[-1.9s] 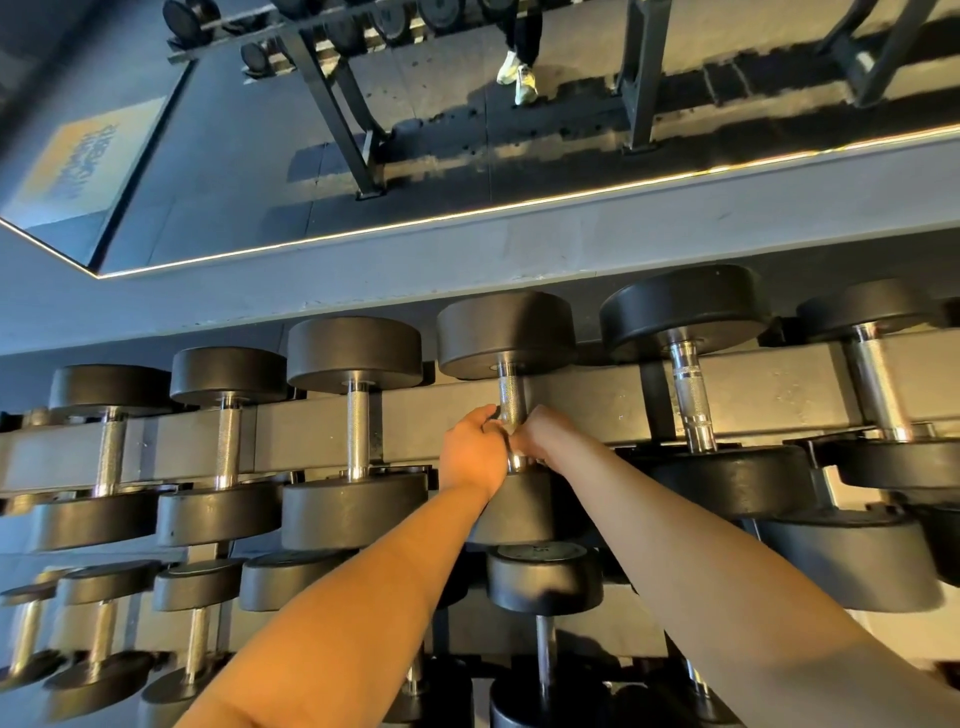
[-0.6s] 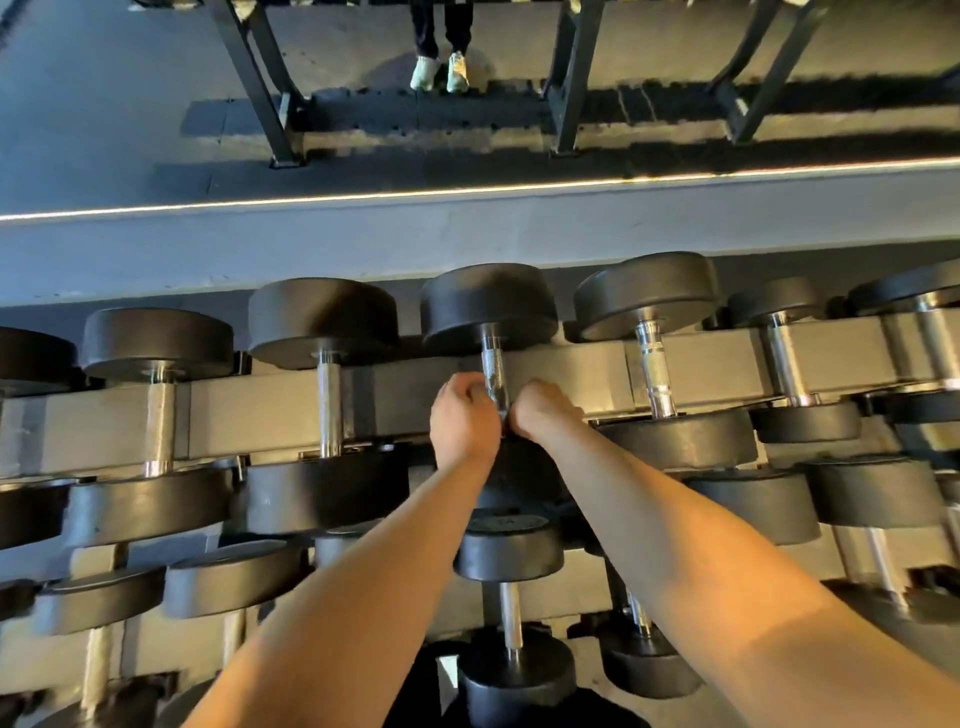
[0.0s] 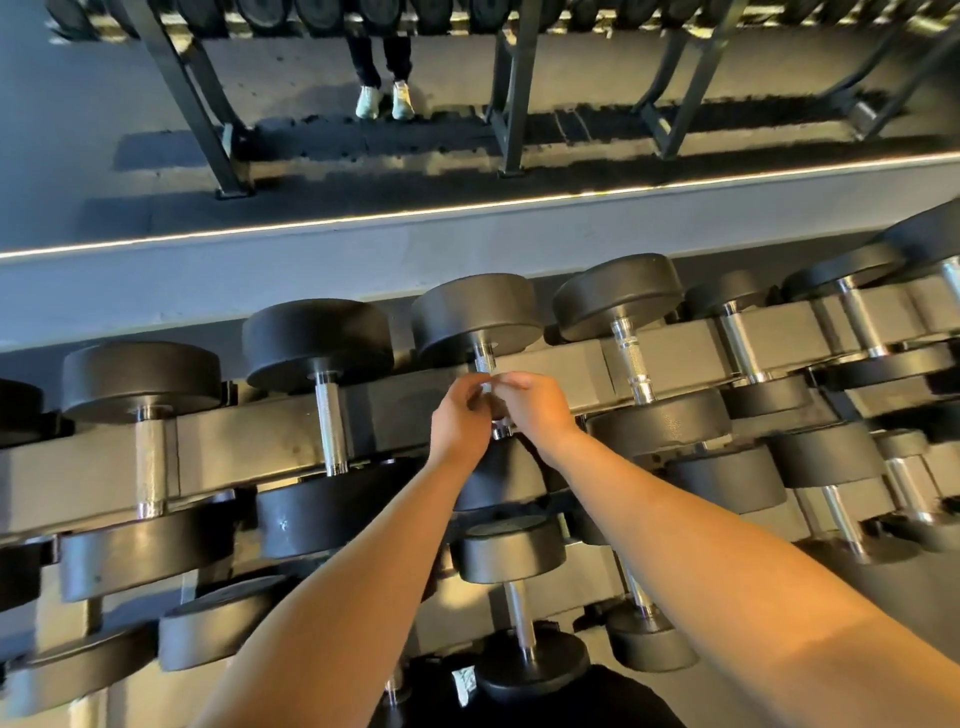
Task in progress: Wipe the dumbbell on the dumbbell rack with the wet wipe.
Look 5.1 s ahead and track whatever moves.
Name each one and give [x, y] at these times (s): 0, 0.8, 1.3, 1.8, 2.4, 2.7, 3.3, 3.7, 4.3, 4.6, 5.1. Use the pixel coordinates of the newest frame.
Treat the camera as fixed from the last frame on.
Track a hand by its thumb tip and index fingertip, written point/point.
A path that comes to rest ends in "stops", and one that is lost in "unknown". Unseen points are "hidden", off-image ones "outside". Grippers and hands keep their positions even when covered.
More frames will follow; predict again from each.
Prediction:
small white wet wipe: [487, 389] [495, 381] [505, 381] [496, 385] [481, 358] [501, 375] [492, 385] [498, 385] [499, 393] [499, 397] [500, 404]
left hand: [481, 395]/[488, 376] [492, 385]/[507, 377] [501, 379]/[495, 381] [509, 378]/[478, 385] [501, 354]/[473, 360] [497, 359]/[489, 365] [506, 382]/[505, 378] [509, 379]/[491, 381] [475, 418]/[469, 415] [478, 419]/[467, 415] [492, 418]/[488, 394]
right hand: [487, 382]/[479, 392] [512, 385]/[503, 385] [515, 385]/[510, 386] [522, 390]/[515, 398] [521, 388]/[511, 394] [519, 387]/[513, 394] [523, 384]/[511, 386] [524, 383]/[511, 378] [527, 386]/[514, 378] [524, 384]/[512, 378] [507, 392]/[503, 392]

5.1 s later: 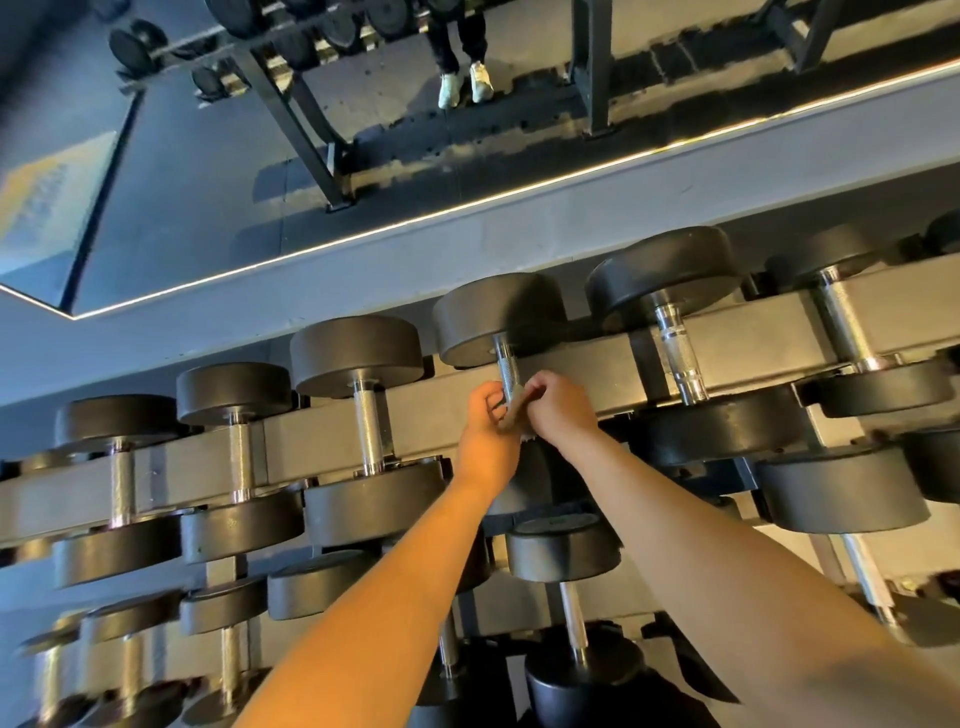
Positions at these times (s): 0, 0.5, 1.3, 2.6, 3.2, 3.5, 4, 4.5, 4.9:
small white wet wipe: [518, 408] [523, 371] [522, 405] [570, 666] [556, 624] [555, 590] [561, 601] stops
left hand: [507, 423]/[503, 399] [503, 414]/[508, 392] [493, 410]/[512, 400] [589, 683]/[592, 673] [550, 630]/[557, 619] [559, 589]/[565, 590] [567, 596]/[565, 605] [580, 617]/[571, 621] [564, 651]/[567, 645]
right hand: [525, 396]/[521, 396] [502, 381]/[511, 375] [515, 411]/[527, 401] [586, 647]/[583, 635] [577, 637]/[568, 631] [581, 623]/[575, 621] [587, 631]/[580, 623] [595, 628]/[586, 620] [599, 628]/[587, 618]

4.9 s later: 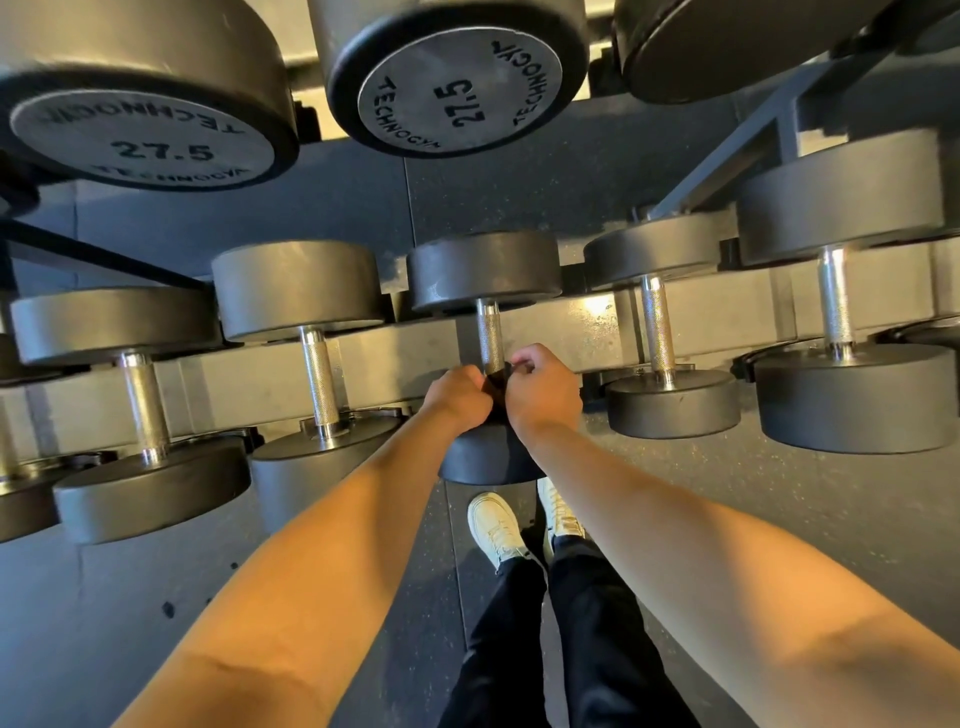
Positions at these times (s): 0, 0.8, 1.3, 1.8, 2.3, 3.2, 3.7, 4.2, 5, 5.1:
small white wet wipe: [483, 349] [494, 330] [484, 316] [473, 329] [481, 329] [482, 351] [486, 372] [493, 375] [492, 370] [477, 339]
left hand: [477, 401]/[481, 397] [482, 376]/[462, 332] [476, 377]/[476, 341] [472, 372]/[480, 342] [470, 370]/[463, 336] [466, 369]/[462, 337] [463, 373]/[476, 354] [462, 373]/[475, 350] [477, 362]/[489, 353] [460, 345]/[468, 331]
right hand: [525, 364]/[511, 355] [516, 338]/[516, 325] [496, 308]/[485, 331] [491, 307]/[495, 310] [486, 320]/[488, 326] [488, 366]/[491, 369] [491, 387]/[500, 396] [502, 386]/[511, 392] [481, 391]/[475, 369] [500, 381]/[488, 355]

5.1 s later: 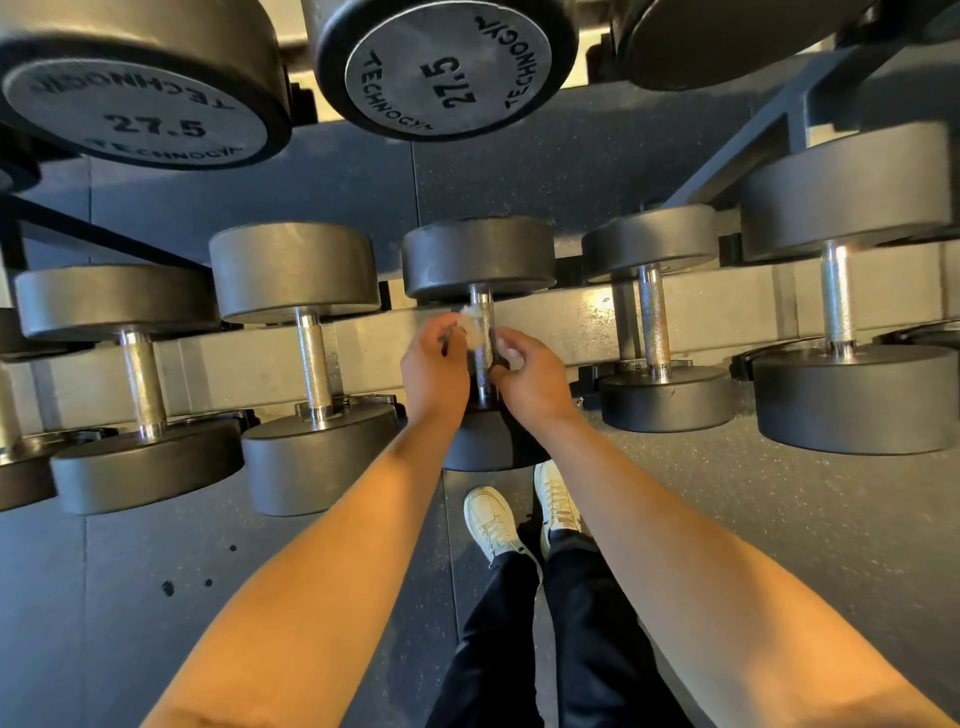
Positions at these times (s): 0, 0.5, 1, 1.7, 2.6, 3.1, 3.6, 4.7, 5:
small white wet wipe: [470, 326] [473, 343] [475, 372] [490, 369] [262, 250] outside outside outside outside
left hand: [452, 331]/[460, 318] [466, 351]/[476, 355] [477, 377]/[477, 395] [490, 372]/[475, 380] [232, 268]/[303, 309] outside outside outside outside
right hand: [491, 368]/[480, 342] [520, 363]/[507, 342] [525, 360]/[509, 345] [507, 369]/[491, 362] [295, 300]/[260, 340] outside outside outside outside

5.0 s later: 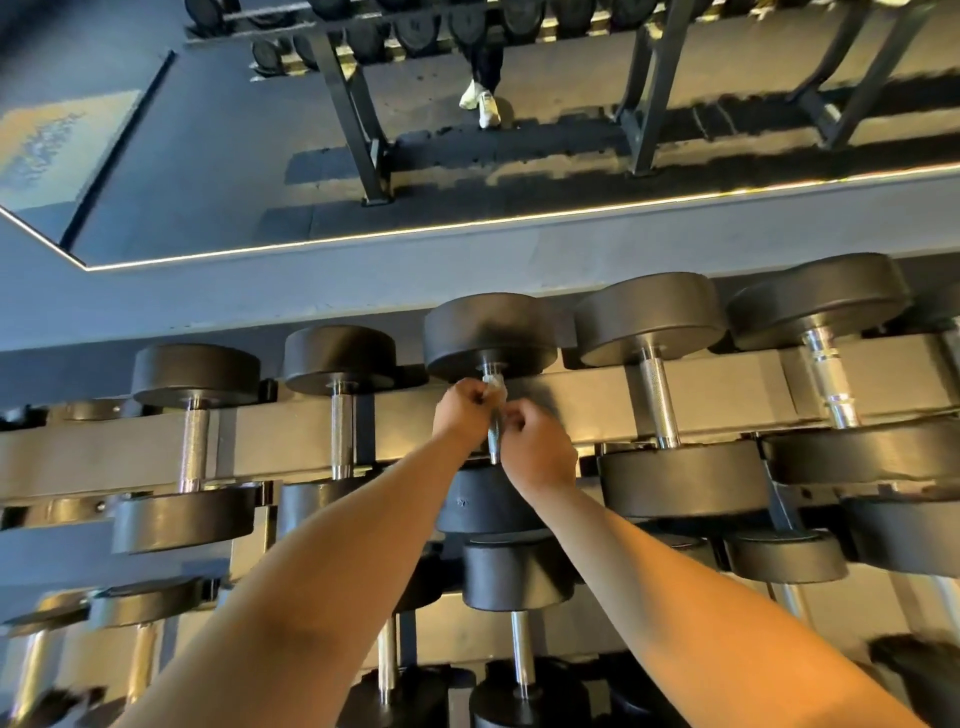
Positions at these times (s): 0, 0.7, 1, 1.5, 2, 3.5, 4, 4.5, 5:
small white wet wipe: [494, 390] [493, 389] [490, 429] hidden hidden [491, 412] [493, 394] [494, 411] [502, 438]
left hand: [504, 389]/[498, 406] [495, 385]/[491, 392] [490, 436]/[503, 435] [502, 430]/[507, 435] [498, 429]/[505, 430] [484, 422]/[498, 414] [479, 420]/[489, 402] [476, 418]/[482, 397] [472, 413]/[480, 398]
right hand: [508, 414]/[499, 417] [522, 414]/[510, 412] [525, 416]/[512, 415] [527, 413]/[513, 409] [524, 410]/[520, 403] [486, 399]/[497, 410] [489, 384]/[500, 394] [483, 411]/[507, 420] [513, 441]/[525, 446]

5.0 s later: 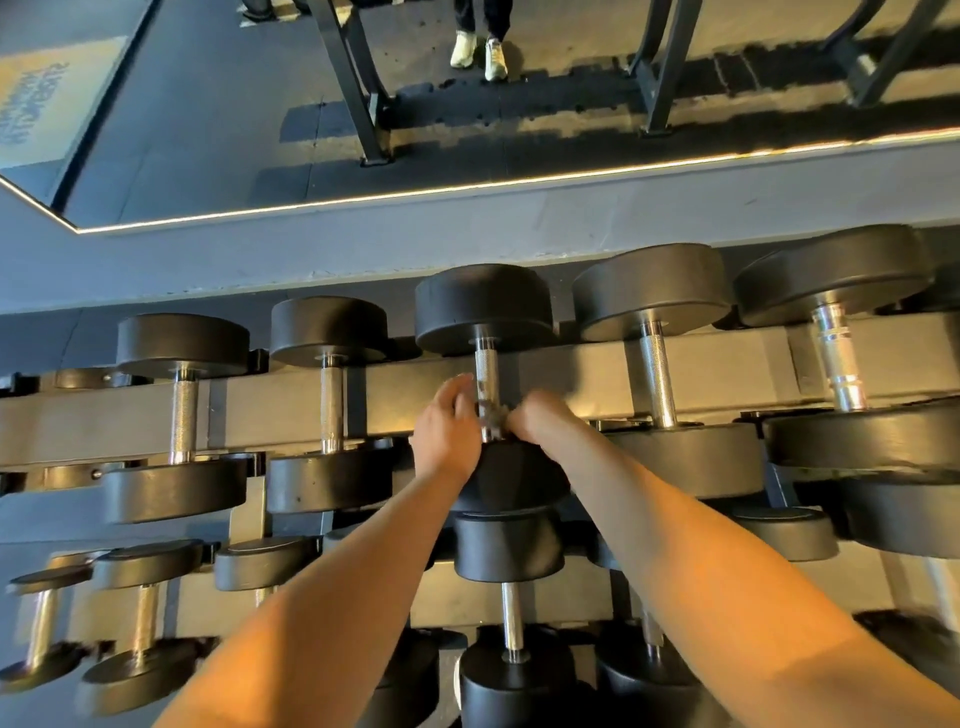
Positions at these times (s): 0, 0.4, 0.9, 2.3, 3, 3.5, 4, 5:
small white wet wipe: [494, 414] [481, 384] [439, 448] [485, 437] [496, 443] [518, 451] [461, 369] hidden
left hand: [461, 389]/[470, 373] [470, 403]/[479, 397] [469, 494]/[476, 491] [513, 497]/[524, 485] [487, 443]/[500, 436] [510, 476]/[521, 441] [458, 368]/[459, 386] [480, 416]/[488, 418]
right hand: [504, 418]/[517, 423] [483, 382]/[461, 393] [479, 417]/[457, 429] [561, 448]/[527, 433] [572, 440]/[541, 423] [547, 424]/[526, 410] [509, 381]/[500, 402] [529, 377]/[513, 394]

